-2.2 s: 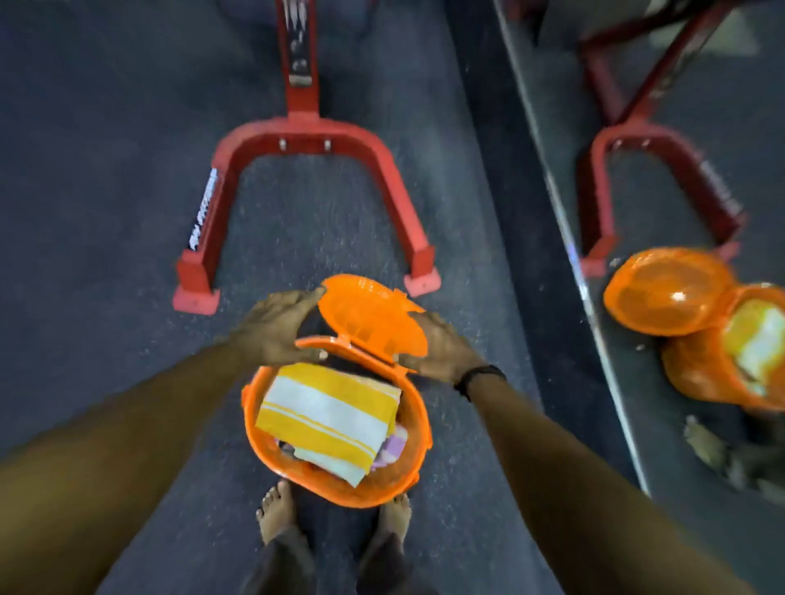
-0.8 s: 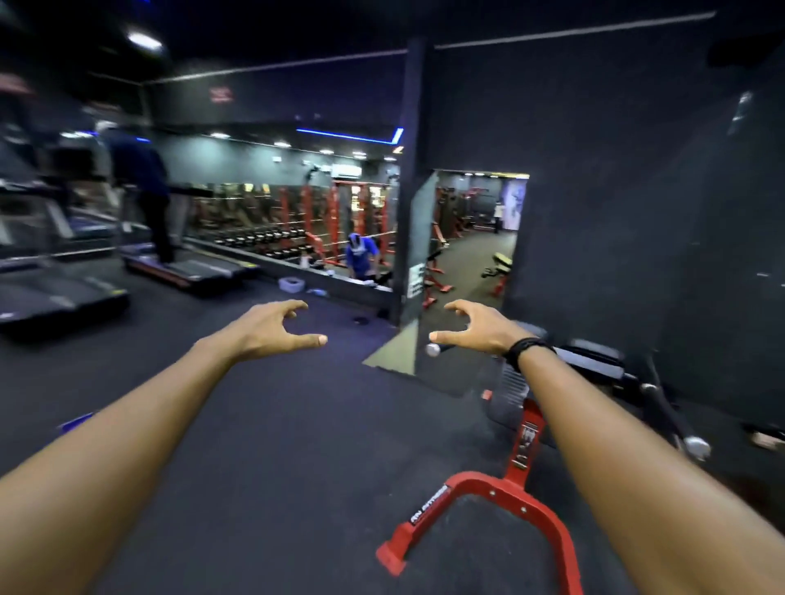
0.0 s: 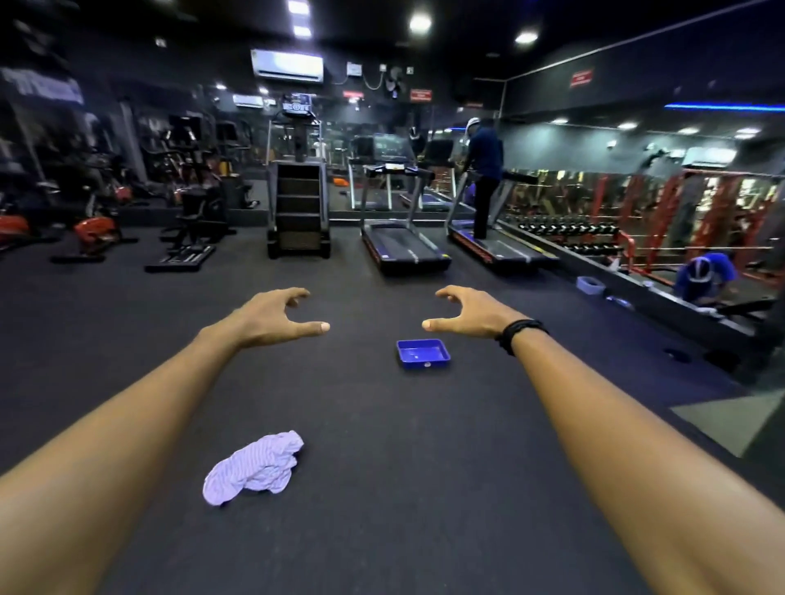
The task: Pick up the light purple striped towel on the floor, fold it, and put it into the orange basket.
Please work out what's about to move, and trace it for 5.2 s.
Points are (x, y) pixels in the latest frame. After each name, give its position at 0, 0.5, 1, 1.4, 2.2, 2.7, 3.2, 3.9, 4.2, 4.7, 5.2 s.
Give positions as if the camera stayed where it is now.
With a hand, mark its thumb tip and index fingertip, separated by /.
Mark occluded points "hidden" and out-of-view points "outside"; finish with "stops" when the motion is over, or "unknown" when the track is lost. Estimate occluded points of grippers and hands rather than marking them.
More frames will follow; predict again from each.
light purple striped towel: (255, 466) (255, 466) (255, 466) (255, 466) (255, 466) (255, 466) (256, 456) (247, 323) (262, 262) (274, 228) (277, 239)
left hand: (326, 326)/(308, 293) (173, 305)/(167, 285) (142, 267)/(126, 254) (145, 268)/(132, 261) (196, 357)/(193, 358) (230, 416)/(227, 427) (236, 438)/(235, 439) (240, 284)/(239, 285) (245, 224)/(243, 219) (271, 189)/(277, 180) (296, 194)/(314, 185)
right hand: (416, 325)/(430, 296) (247, 295)/(267, 274) (219, 251)/(234, 239) (216, 253)/(227, 247) (236, 353)/(248, 350) (268, 432)/(276, 429) (274, 439)/(277, 437) (276, 275)/(278, 280) (285, 207)/(289, 212) (322, 171)/(323, 175) (351, 168)/(338, 174)

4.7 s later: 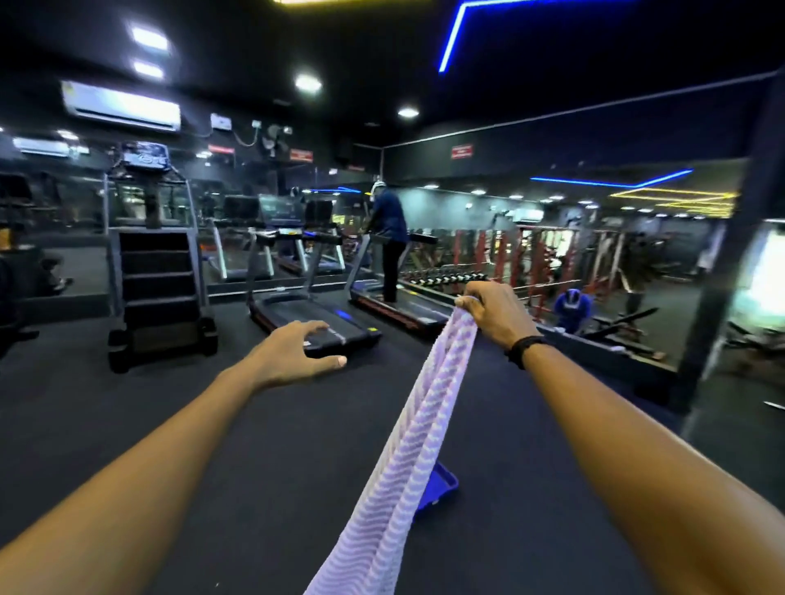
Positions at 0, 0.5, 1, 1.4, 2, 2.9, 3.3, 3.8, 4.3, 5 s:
light purple striped towel: (395, 478) outside hidden hidden hidden hidden hidden hidden hidden hidden
left hand: (347, 362)/(328, 326) (563, 416)/(539, 359) outside unknown
right hand: (459, 301)/(472, 313) outside unknown

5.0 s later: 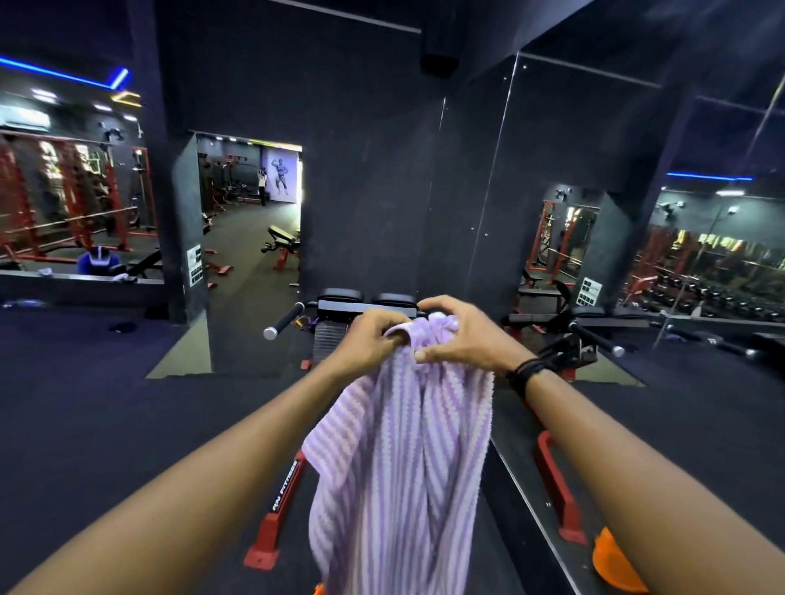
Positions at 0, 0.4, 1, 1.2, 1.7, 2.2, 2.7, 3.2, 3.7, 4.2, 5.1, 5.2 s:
light purple striped towel: (407, 460) (434, 447) (429, 466) (415, 464) (394, 477) (411, 474) (405, 453) (382, 419) (369, 425) (368, 434) (412, 418) (409, 409)
left hand: (403, 341)/(409, 346) (370, 379)/(367, 386) (403, 354)/(409, 352) (421, 352)/(422, 349) (431, 349)/(440, 353) (438, 363)/(441, 367) (403, 324)/(412, 337) (347, 266)/(361, 271) (265, 268)/(278, 278) (266, 291)/(270, 297) (330, 305)/(333, 309) (343, 357)/(346, 344)
right hand: (413, 356)/(418, 325) (447, 327)/(468, 335) (468, 349)/(469, 342) (440, 340)/(454, 326) (431, 338)/(438, 339) (431, 343)/(432, 346) (415, 376)/(423, 352) (462, 478)/(462, 443) (502, 330)/(505, 329) (493, 332)/(508, 312) (524, 348)/(500, 344) (516, 373)/(497, 368)

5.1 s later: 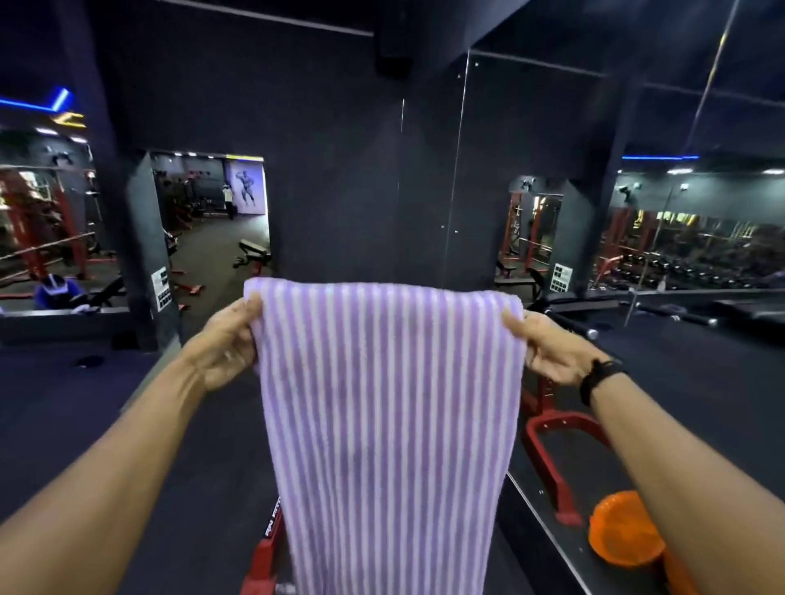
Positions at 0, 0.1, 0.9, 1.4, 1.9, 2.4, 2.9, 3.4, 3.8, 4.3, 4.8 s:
light purple striped towel: (388, 436) (385, 426) (400, 505) (391, 485) (393, 466) (391, 443) (404, 456) (384, 469) (376, 472) (382, 392) (378, 445)
left hand: (290, 328)/(296, 329) (309, 382)/(315, 364) (326, 391)/(324, 381) (321, 338)/(317, 338) (307, 316)/(302, 321) (304, 305)/(294, 306) (299, 329)/(279, 307) (294, 337)/(287, 322) (284, 344)/(280, 334) (313, 371)/(307, 351) (307, 365)/(303, 360)
right hand: (494, 352)/(472, 347) (489, 377)/(471, 372) (481, 380)/(478, 374) (499, 339)/(493, 340) (498, 327)/(506, 327) (497, 303)/(495, 301) (493, 324)/(503, 312) (491, 344)/(503, 331) (488, 361)/(503, 352) (470, 375)/(459, 356) (489, 373)/(467, 363)

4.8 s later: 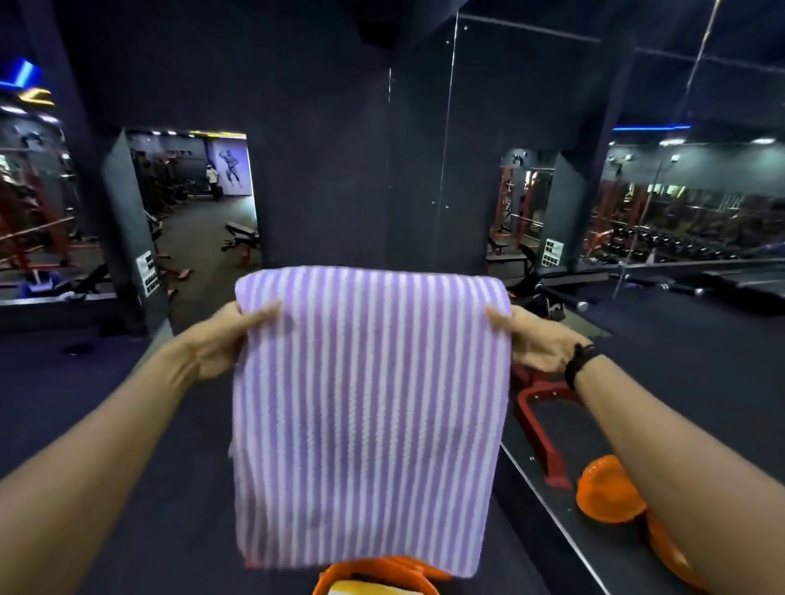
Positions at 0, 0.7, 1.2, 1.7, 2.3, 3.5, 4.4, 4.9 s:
light purple striped towel: (370, 417) (378, 393) (380, 397) (384, 452) (379, 392) (377, 416) (384, 397) (368, 380)
left hand: (295, 340)/(292, 335) (284, 332)/(266, 290) (283, 327)/(269, 324) (284, 365)/(274, 357) (288, 359)/(271, 338) (288, 403)/(289, 401) (351, 362)/(337, 364) (339, 361)/(333, 362)
right hand: (479, 342)/(458, 334) (476, 328)/(490, 288) (485, 321)/(495, 313) (494, 357)/(491, 345) (466, 342)/(464, 337) (460, 377)/(454, 380) (402, 363)/(418, 354) (386, 382)/(414, 342)

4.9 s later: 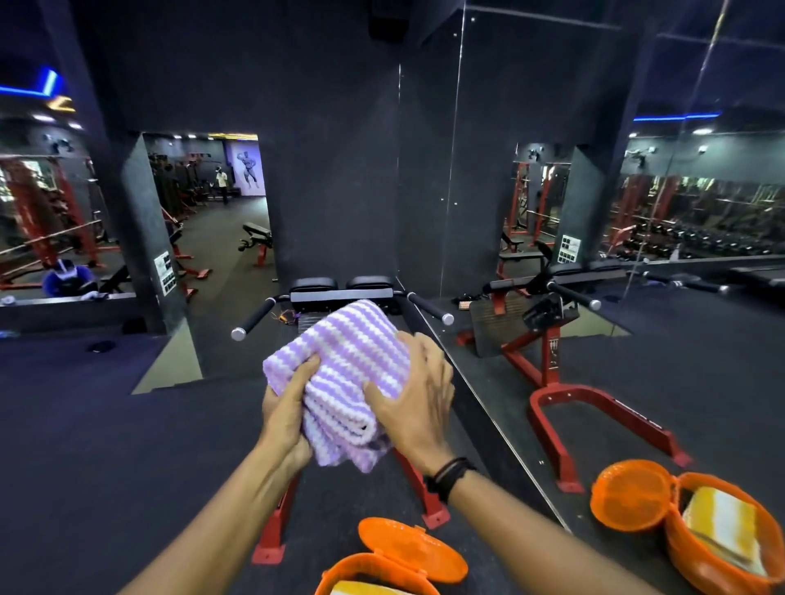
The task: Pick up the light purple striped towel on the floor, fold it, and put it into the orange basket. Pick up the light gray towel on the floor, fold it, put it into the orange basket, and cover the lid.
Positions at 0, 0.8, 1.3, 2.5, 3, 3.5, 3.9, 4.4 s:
light purple striped towel: (343, 380) (413, 414) (439, 489) outside outside outside (416, 579) (416, 579)
left hand: (320, 360)/(318, 361) (318, 375)/(296, 364) (293, 483)/(285, 462) outside unknown
right hand: (365, 383)/(397, 341) (429, 399)/(436, 390) (439, 476)/(459, 475) outside unknown

